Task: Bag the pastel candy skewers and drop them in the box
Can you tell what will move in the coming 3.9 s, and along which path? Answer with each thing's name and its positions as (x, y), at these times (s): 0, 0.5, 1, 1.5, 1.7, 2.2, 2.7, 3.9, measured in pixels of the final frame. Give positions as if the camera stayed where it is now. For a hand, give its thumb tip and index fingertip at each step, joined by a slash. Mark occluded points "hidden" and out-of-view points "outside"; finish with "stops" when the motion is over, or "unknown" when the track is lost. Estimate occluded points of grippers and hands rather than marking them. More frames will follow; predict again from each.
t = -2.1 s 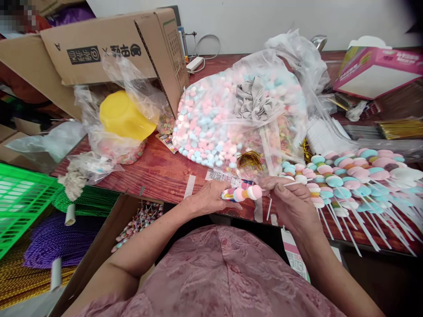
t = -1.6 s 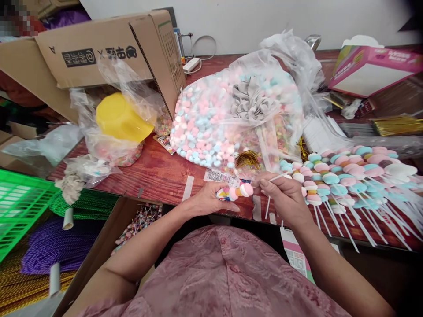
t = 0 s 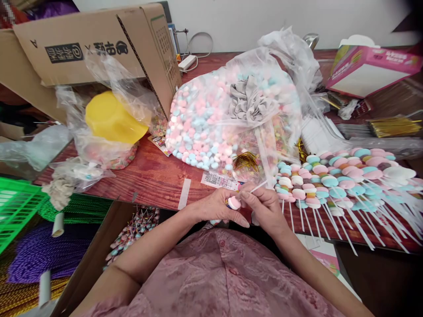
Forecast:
pastel candy skewer: (233, 203) (231, 205) (213, 226) (219, 213) (214, 208) (221, 212) (212, 210) hidden
clear printed candy bag: (229, 207) (227, 210) (212, 227) (218, 214) (213, 210) (221, 213) (212, 212) hidden
left hand: (251, 229)/(241, 215) (240, 236)/(243, 203) (247, 228)/(237, 216) (227, 197)/(229, 207) (221, 188)/(222, 199) (226, 192)/(228, 203) (223, 193)/(224, 198) (219, 207)/(219, 215)
right hand: (241, 193)/(239, 205) (251, 182)/(250, 187) (229, 193)/(232, 204) (228, 184)/(232, 194) (228, 188)/(227, 189) (230, 189)/(225, 190) (233, 184)/(219, 178) (232, 201)/(232, 209)

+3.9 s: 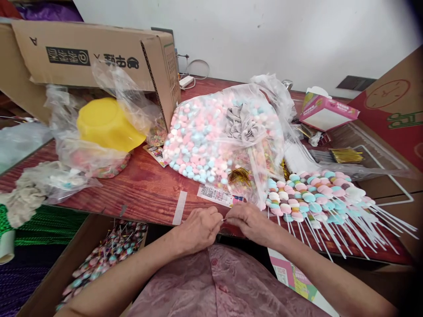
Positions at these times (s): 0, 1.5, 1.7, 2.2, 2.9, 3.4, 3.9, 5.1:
pastel candy skewer: hidden (221, 206) (218, 208) (223, 212) (223, 217) (231, 213) (220, 245) (234, 180)
clear printed candy bag: hidden (221, 208) (218, 210) (223, 214) (223, 218) (231, 213) (219, 245) (234, 177)
gold twist tie: hidden (235, 193) (231, 196) (236, 202) (229, 199) (235, 200) (243, 238) (239, 203)
left hand: (218, 222)/(217, 230) (236, 189)/(232, 194) (232, 191)/(228, 196) (232, 197)/(232, 199) (234, 203)/(229, 212) (243, 207)/(238, 217) (245, 253)/(239, 250) (232, 196)/(237, 201)
right hand: (229, 215)/(229, 224) (235, 194)/(237, 200) (236, 200)/(237, 206) (244, 203)/(236, 200) (236, 207)/(234, 193) (238, 213)/(238, 213) (254, 251)/(240, 253) (239, 200)/(239, 210)

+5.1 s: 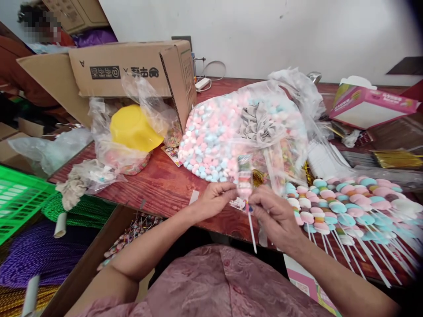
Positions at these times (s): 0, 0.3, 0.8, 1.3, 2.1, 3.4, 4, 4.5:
pastel candy skewer: (245, 182) (255, 178) (258, 183) (230, 192) (160, 223) hidden hidden hidden
clear printed candy bag: (245, 179) (256, 176) (259, 181) (228, 191) (160, 223) hidden hidden hidden
pastel candy skewer: hidden hidden hidden hidden hidden (307, 228) (279, 215) (277, 232)
clear printed candy bag: hidden hidden hidden hidden (229, 195) (245, 199) (237, 199) (237, 199)
left hand: (243, 198)/(248, 203) (237, 193)/(236, 176) (236, 209)/(251, 189) (228, 193)/(227, 174) (163, 227)/(167, 221) (231, 199)/(230, 206) (228, 204)/(227, 209) (229, 203)/(228, 207)
right hand: (249, 203)/(249, 213) (251, 203)/(241, 203) (246, 203)/(236, 203) (244, 203)/(233, 204) (247, 205)/(243, 212) (338, 239)/(329, 234) (300, 222)/(291, 220) (299, 249)/(290, 245)

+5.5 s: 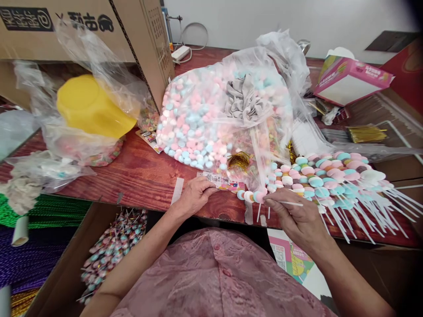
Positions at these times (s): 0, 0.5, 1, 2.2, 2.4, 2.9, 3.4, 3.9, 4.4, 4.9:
pastel candy skewer: (254, 196) (247, 194) (262, 205) (268, 206) (265, 207) (265, 203) (254, 204) (245, 200) (236, 196) (253, 184)
left hand: (216, 189)/(216, 192) (215, 188)/(215, 193) (216, 191)/(216, 192) (216, 189)/(217, 192) (216, 189)/(217, 192) (216, 188)/(217, 193) (213, 177)/(213, 181) (212, 179)/(215, 182) (208, 179)/(208, 184) (208, 189)/(205, 191)
right hand: (271, 201)/(264, 203) (264, 193)/(258, 198) (279, 208)/(274, 211) (283, 205)/(277, 211) (280, 210)/(273, 211) (280, 201)/(275, 207) (265, 208)/(255, 211) (226, 187)/(227, 197) (251, 184)/(251, 197) (293, 184)/(289, 182)

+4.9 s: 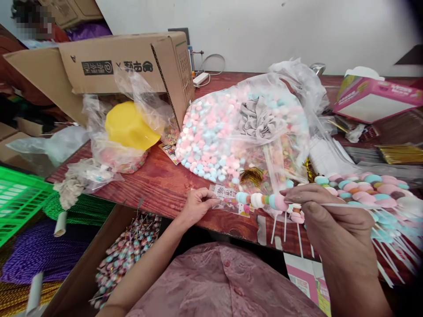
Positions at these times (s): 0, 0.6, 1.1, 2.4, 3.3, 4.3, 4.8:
pastel candy skewer: (263, 201) (243, 211) (243, 234) (284, 211) (271, 199) (255, 210) (244, 220)
clear printed candy bag: (226, 195) (227, 194) (228, 210) (231, 204) (232, 205) (230, 214) (237, 225)
left hand: (220, 202)/(217, 204) (227, 197)/(223, 202) (232, 212)/(230, 213) (228, 207)/(221, 208) (227, 209)/(222, 212) (232, 217)/(229, 216) (258, 248)/(253, 230)
right hand: (305, 204)/(299, 202) (240, 202)/(234, 203) (238, 222)/(244, 232) (341, 225)/(336, 224) (308, 204)/(312, 198) (281, 196)/(279, 190) (253, 202)/(260, 204)

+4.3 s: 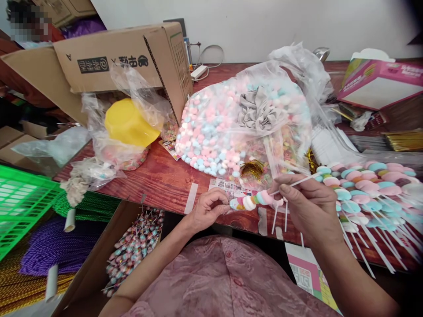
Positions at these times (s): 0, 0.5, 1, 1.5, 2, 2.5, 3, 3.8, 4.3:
pastel candy skewer: (254, 201) (244, 211) (244, 213) (240, 212) (232, 210) (229, 215) (222, 203) (215, 212) hidden
clear printed candy bag: (230, 206) (237, 217) (238, 218) (234, 216) (231, 211) (228, 216) (221, 205) (215, 214) (233, 206)
left hand: (232, 209)/(229, 208) (258, 237)/(253, 220) (257, 238)/(253, 222) (246, 255)/(248, 219) (256, 231)/(246, 214) (240, 209)/(247, 196) (228, 185)/(226, 198) (230, 192)/(225, 207) (228, 213)/(229, 215)
right hand: (280, 186)/(278, 181) (252, 193)/(259, 195) (250, 196)/(256, 200) (255, 196)/(260, 196) (248, 193)/(246, 192) (256, 185)/(255, 189) (241, 191)/(241, 182) (242, 191)/(232, 186) (238, 210)/(239, 216)

